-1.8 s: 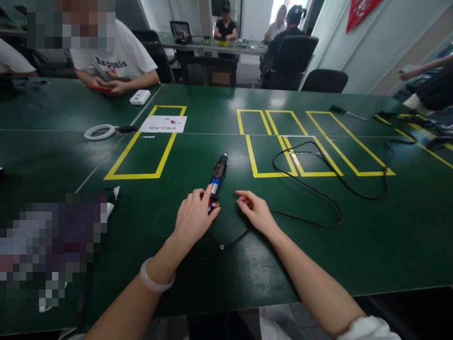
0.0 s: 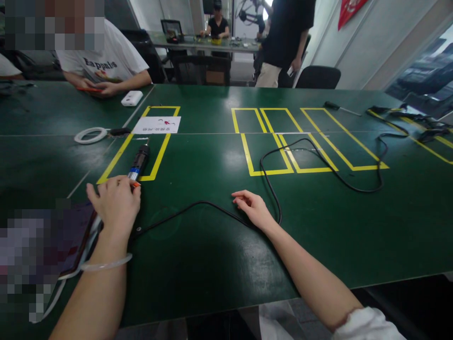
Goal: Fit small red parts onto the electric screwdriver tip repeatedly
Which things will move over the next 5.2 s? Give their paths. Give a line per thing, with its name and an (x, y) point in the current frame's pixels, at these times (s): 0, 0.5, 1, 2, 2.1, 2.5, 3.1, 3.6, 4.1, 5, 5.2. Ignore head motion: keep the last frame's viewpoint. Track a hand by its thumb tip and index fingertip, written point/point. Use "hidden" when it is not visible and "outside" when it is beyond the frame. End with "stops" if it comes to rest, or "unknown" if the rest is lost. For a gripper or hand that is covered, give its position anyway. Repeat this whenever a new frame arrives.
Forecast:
black and blue corded electric screwdriver: hidden (131, 175) (131, 175) (131, 175) (131, 175) (136, 173) (213, 182) (220, 184) (220, 184) (202, 183) (177, 180)
right hand: (237, 200)/(231, 197) (230, 206)/(228, 195) (230, 205)/(231, 199) (231, 202)/(232, 199) (231, 202)/(232, 199) (230, 203)/(232, 199) (232, 205)/(231, 202) (231, 207)/(232, 205) (231, 207)/(227, 201) (239, 200)/(235, 200) (239, 200)/(234, 200)

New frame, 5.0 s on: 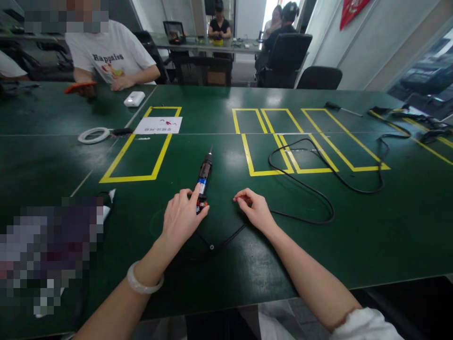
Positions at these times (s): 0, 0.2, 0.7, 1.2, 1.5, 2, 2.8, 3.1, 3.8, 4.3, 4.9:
black and blue corded electric screwdriver: (202, 182) (178, 180) (137, 174) (137, 174) (134, 176) (134, 176) (134, 176) (139, 168) (171, 176) (222, 181) (221, 182)
small red switch part: hidden hidden hidden hidden (208, 188) (229, 200) (229, 200) (228, 202) (231, 197) (233, 201) (229, 202)
left hand: (206, 205)/(200, 185) (182, 202)/(174, 184) (142, 195)/(131, 182) (141, 188)/(132, 190) (206, 187)/(210, 185) (230, 204)/(232, 194) (218, 195)/(220, 193) (155, 186)/(139, 173) (182, 194)/(172, 180) (227, 209)/(224, 185) (228, 207)/(223, 186)
right hand: (239, 200)/(235, 200) (240, 200)/(234, 200) (238, 201)/(233, 202) (237, 201)/(232, 202) (236, 201)/(231, 201) (231, 204)/(230, 200) (231, 204)/(232, 199) (230, 203)/(231, 199) (234, 200)/(235, 195) (236, 205)/(234, 200) (235, 207)/(229, 197)

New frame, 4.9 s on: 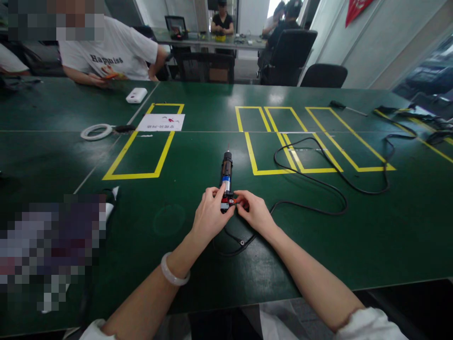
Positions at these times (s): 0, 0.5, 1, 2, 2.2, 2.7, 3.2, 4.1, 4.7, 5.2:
black and blue corded electric screwdriver: (226, 180) (226, 179) (192, 177) (138, 169) (138, 170) (137, 169) (139, 167) (139, 167) (139, 167) (142, 161)
small red switch part: (232, 201) (230, 200) hidden hidden hidden hidden (199, 182) (241, 194) stops
left hand: (231, 206)/(227, 185) (232, 203)/(225, 182) (194, 200)/(189, 180) (143, 188)/(132, 182) (143, 189)/(134, 185) (140, 186)/(132, 188) (197, 181)/(200, 178) (238, 200)/(242, 192) (240, 196)/(240, 194) (160, 176)/(141, 166)
right hand: (238, 206)/(232, 196) (244, 201)/(238, 194) (247, 197)/(241, 192) (244, 198)/(238, 197) (244, 199)/(238, 198) (244, 198)/(238, 198) (241, 196)/(236, 194) (242, 194)/(242, 194) (241, 199)/(241, 195) (241, 199)/(242, 195)

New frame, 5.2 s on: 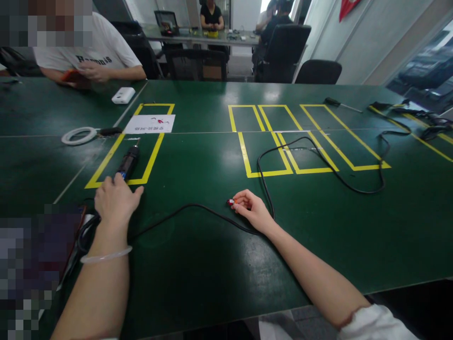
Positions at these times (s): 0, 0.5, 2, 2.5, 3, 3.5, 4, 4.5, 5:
black and blue corded electric screwdriver: (125, 168) (137, 173) (225, 184) (225, 184) (222, 183) (171, 179) (136, 174) stops
small red switch part: (231, 202) (233, 200) (231, 208) (230, 207) hidden hidden hidden (158, 186) (232, 204)
left hand: (147, 183)/(126, 173) (152, 191)/(143, 176) (230, 215)/(231, 190) (232, 211)/(231, 191) (224, 211)/(227, 193) (170, 203)/(172, 187) (139, 196)/(132, 186) (165, 190)/(161, 186) (233, 204)/(232, 201)
right hand: (233, 206)/(234, 201) (235, 202)/(237, 198) (235, 212)/(235, 211) (235, 211)/(227, 209) (242, 205)/(234, 202) (242, 202)/(236, 201) (242, 203)/(236, 202) (240, 204)/(234, 203) (235, 210)/(232, 201)

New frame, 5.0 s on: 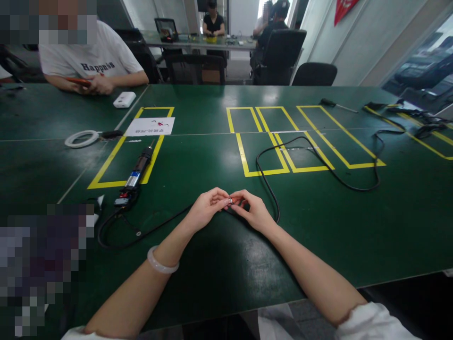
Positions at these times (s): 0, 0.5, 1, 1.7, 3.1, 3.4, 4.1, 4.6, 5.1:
black and blue corded electric screwdriver: (135, 176) (135, 176) (135, 176) (162, 177) (223, 182) (220, 183) (159, 181) (126, 178) (124, 178)
left hand: (230, 201)/(229, 199) (231, 206)/(233, 201) (197, 189)/(195, 179) (173, 195)/(162, 180) (231, 206)/(228, 188) (225, 207)/(225, 190) (164, 204)/(163, 188) (135, 196)/(123, 190) unknown
right hand: (232, 207)/(229, 199) (235, 198)/(234, 205) (233, 203)/(235, 200) (234, 201)/(236, 197) (238, 205)/(234, 202) (240, 201)/(236, 199) (243, 197)/(237, 196) (242, 199)/(236, 199) (240, 200)/(235, 199)

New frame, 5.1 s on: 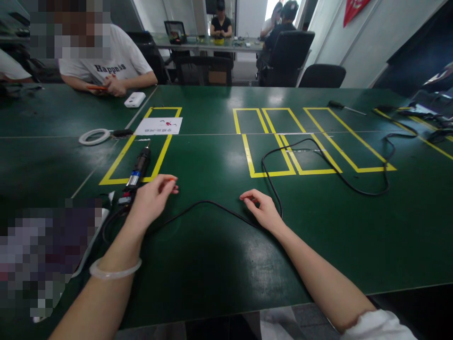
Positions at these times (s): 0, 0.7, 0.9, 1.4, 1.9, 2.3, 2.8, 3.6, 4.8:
black and blue corded electric screwdriver: (135, 175) (135, 175) (135, 175) (135, 175) (135, 174) (148, 175) (219, 180) (229, 183) (161, 176)
right hand: (246, 200)/(240, 199) (236, 206)/(238, 204) (238, 201)/(239, 209) (235, 210)/(238, 205) (238, 207)/(241, 202) (239, 206)/(241, 202) (239, 209)/(240, 205) (241, 207)/(234, 205) (249, 198)/(241, 195)

